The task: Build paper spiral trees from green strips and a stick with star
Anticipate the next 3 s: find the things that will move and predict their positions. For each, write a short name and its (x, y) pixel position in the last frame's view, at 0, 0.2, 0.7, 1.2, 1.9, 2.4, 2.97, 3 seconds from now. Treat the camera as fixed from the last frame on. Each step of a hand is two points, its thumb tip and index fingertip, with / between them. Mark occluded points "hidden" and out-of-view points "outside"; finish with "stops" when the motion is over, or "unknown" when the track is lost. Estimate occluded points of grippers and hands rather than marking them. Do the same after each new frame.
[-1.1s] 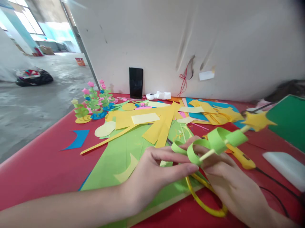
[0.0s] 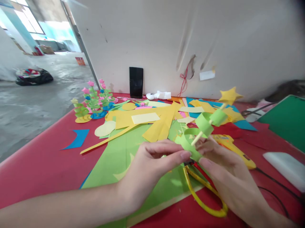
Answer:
green paper spiral tree on a stick with yellow star: (206, 125) (207, 127) (210, 131) (204, 130) (203, 131) (201, 130) stops
left hand: (191, 152)/(192, 162) (193, 155)/(195, 168) (193, 156)/(195, 166) (191, 154)/(192, 160) (191, 156)/(193, 156) (192, 157)/(192, 158) (189, 151)/(185, 160) (188, 149)/(185, 159)
right hand: (197, 159)/(196, 154) (194, 155)/(195, 155) (192, 154)/(195, 155) (192, 155)/(193, 155) (196, 152)/(196, 155) (194, 154)/(194, 157) (194, 153)/(193, 156) (197, 152)/(196, 156)

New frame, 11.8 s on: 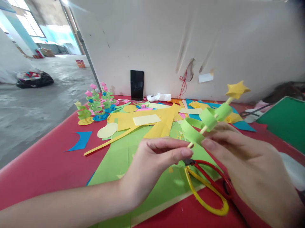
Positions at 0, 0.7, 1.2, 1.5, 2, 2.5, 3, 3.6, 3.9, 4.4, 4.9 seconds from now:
green paper spiral tree on a stick with yellow star: (209, 120) (211, 122) (213, 124) (213, 125) (213, 125) (209, 121) (202, 115) (211, 130) (198, 124) (192, 130) (189, 132)
left hand: (193, 150)/(193, 147) (195, 151)/(195, 149) (196, 154)/(195, 153) (197, 153)/(196, 156) (198, 156)/(199, 160) (194, 151)/(194, 151) (187, 143)/(173, 134) (189, 147)/(170, 143) (183, 139)/(174, 137) (178, 141)/(180, 141) (180, 144)/(180, 146)
right hand: (200, 140)/(200, 146) (200, 141)/(200, 147) (197, 143)/(197, 139) (196, 142)/(195, 140) (197, 143)/(199, 144) (202, 142)/(208, 135) (187, 150)/(183, 149) (186, 149)/(184, 149) (192, 145)/(194, 156) (189, 151)/(195, 172) (191, 153)/(196, 173)

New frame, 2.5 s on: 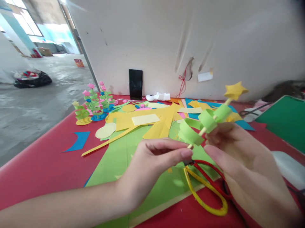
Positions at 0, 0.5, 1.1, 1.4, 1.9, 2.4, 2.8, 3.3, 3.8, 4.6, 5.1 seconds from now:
green paper spiral tree on a stick with yellow star: (208, 121) (201, 115) (210, 130) (197, 123) (190, 130) (188, 132) (188, 132) (189, 131) (191, 126) (201, 123) (200, 125)
left hand: (193, 152)/(193, 151) (186, 143)/(171, 135) (187, 147)/(168, 143) (181, 139)/(172, 138) (176, 141)/(178, 141) (178, 145)/(179, 147) (180, 144)/(178, 148) (180, 144)/(179, 149) (180, 142)/(182, 145) (175, 147)/(178, 139) (179, 147)/(191, 132)
right hand: (200, 142)/(207, 135) (185, 150)/(182, 149) (184, 149)/(182, 150) (191, 145)/(193, 157) (188, 152)/(194, 173) (190, 153)/(195, 174) (192, 154)/(193, 171) (193, 153)/(198, 173) (195, 149)/(193, 164) (201, 152)/(197, 168) (194, 157)/(192, 173)

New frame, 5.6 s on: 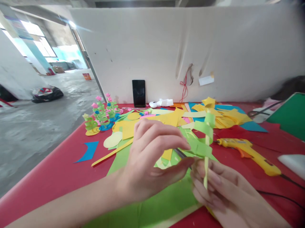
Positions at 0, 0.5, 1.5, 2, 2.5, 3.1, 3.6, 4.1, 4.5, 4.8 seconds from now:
green paper spiral tree on a stick with yellow star: (205, 134) (207, 133) (214, 128) (211, 128) (209, 128) (203, 131) stops
left hand: (187, 158)/(189, 152) (183, 151)/(187, 160) (198, 167)/(195, 158) (200, 162)/(195, 164) (200, 164)/(196, 167) (198, 161)/(194, 167) (192, 153)/(190, 162) (196, 157)/(195, 161) (202, 160)/(201, 163) (203, 165)/(201, 168)
right hand: (202, 169)/(202, 184) (202, 166)/(200, 177) (207, 161)/(198, 166) (207, 161)/(202, 169) (208, 159)/(205, 170) (204, 165)/(201, 173) (201, 162)/(198, 172) (202, 162)/(198, 171) (205, 159)/(200, 157) unknown

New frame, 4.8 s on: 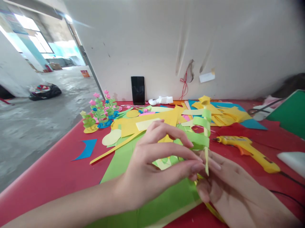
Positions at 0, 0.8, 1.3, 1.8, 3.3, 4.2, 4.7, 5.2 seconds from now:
green paper spiral tree on a stick with yellow star: (203, 129) (201, 130) (212, 126) (225, 118) (212, 116) (203, 122) (203, 122) (202, 125)
left hand: (204, 164)/(202, 167) (199, 165)/(200, 169) (195, 151)/(199, 153) (179, 137)/(188, 146) (186, 150)/(190, 151) (183, 151)/(180, 154) (179, 150)/(177, 157) (179, 153)/(180, 158)

